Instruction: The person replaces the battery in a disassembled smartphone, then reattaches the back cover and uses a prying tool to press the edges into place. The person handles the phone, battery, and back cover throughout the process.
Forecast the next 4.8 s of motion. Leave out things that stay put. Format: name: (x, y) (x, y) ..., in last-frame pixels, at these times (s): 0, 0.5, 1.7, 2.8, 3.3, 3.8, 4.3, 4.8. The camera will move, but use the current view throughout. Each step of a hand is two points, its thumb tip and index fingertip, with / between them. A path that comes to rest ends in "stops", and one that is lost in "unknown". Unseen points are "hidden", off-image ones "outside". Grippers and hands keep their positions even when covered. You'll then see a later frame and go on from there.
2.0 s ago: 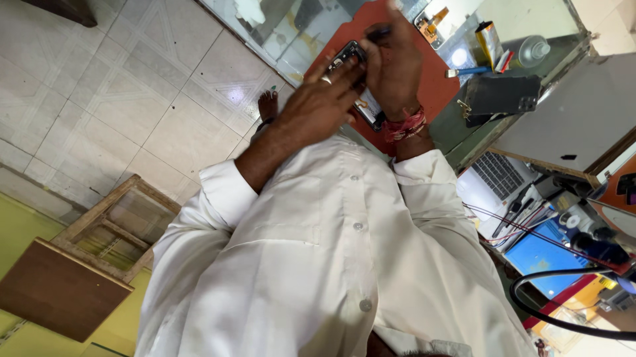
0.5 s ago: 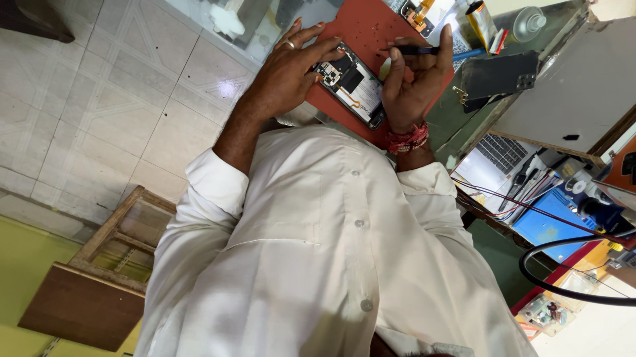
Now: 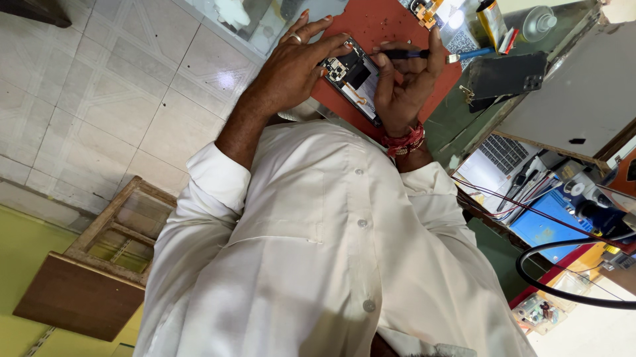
dark precision screwdriver: (400, 55) (393, 52) (378, 52) (373, 49) (375, 49) (440, 46) (420, 37) (426, 45)
left hand: (324, 66)/(348, 37) (326, 68)/(348, 37) (343, 117)/(349, 76) (339, 107)/(338, 102) (337, 105)/(332, 94) (320, 92)/(320, 75) (321, 95)/(321, 76) (322, 100)/(327, 84)
right hand: (384, 56)/(436, 30) (380, 57)/(429, 30) (381, 48)/(387, 21) (371, 48)/(379, 18) (367, 48)/(384, 26) (426, 44)/(483, 24) (405, 39)/(449, 13) (413, 46)/(465, 26)

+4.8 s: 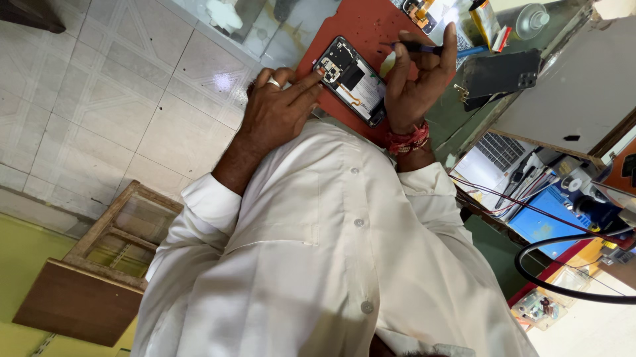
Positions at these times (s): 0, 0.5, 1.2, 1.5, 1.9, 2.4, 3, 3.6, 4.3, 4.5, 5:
dark precision screwdriver: (415, 48) (417, 37) (387, 61) (367, 73) (367, 72) (367, 71) (364, 74) (363, 74) (347, 75) (344, 76) (342, 69)
left hand: (315, 104)/(319, 88) (314, 109)/(318, 89) (319, 111)/(322, 92) (320, 114)/(323, 91) (320, 115)/(324, 92) (321, 117)/(325, 92) (322, 116)/(324, 93) (323, 116)/(324, 94) (329, 120)/(335, 109) (329, 119)/(334, 110) (327, 117)/(329, 111)
right hand: (403, 49)/(452, 28) (402, 37)/(452, 14) (376, 64)/(423, 40) (358, 75)/(398, 50) (358, 74)/(397, 50) (358, 73)/(396, 48) (356, 76)/(390, 52) (357, 76)/(389, 52) (333, 80)/(352, 47) (341, 77)/(350, 52) (345, 66)/(346, 39)

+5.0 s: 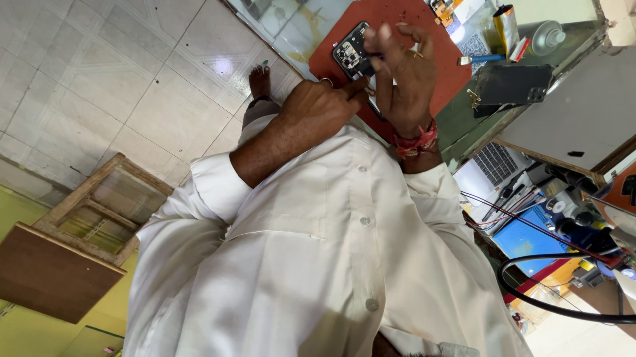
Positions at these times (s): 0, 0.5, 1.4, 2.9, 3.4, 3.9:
dark precision screwdriver: (374, 56) (380, 50) (375, 56) (454, 35) (452, 37) (418, 58)
left hand: (344, 106)/(347, 100) (344, 107)/(350, 97) (341, 108)/(355, 84) (339, 115)/(354, 87) (338, 106)/(351, 89) (322, 113)/(327, 96)
right hand: (376, 53)/(386, 24) (362, 55)/(380, 24) (374, 54)/(385, 21) (435, 34)/(489, 16) (436, 36)/(489, 22) (404, 61)/(455, 41)

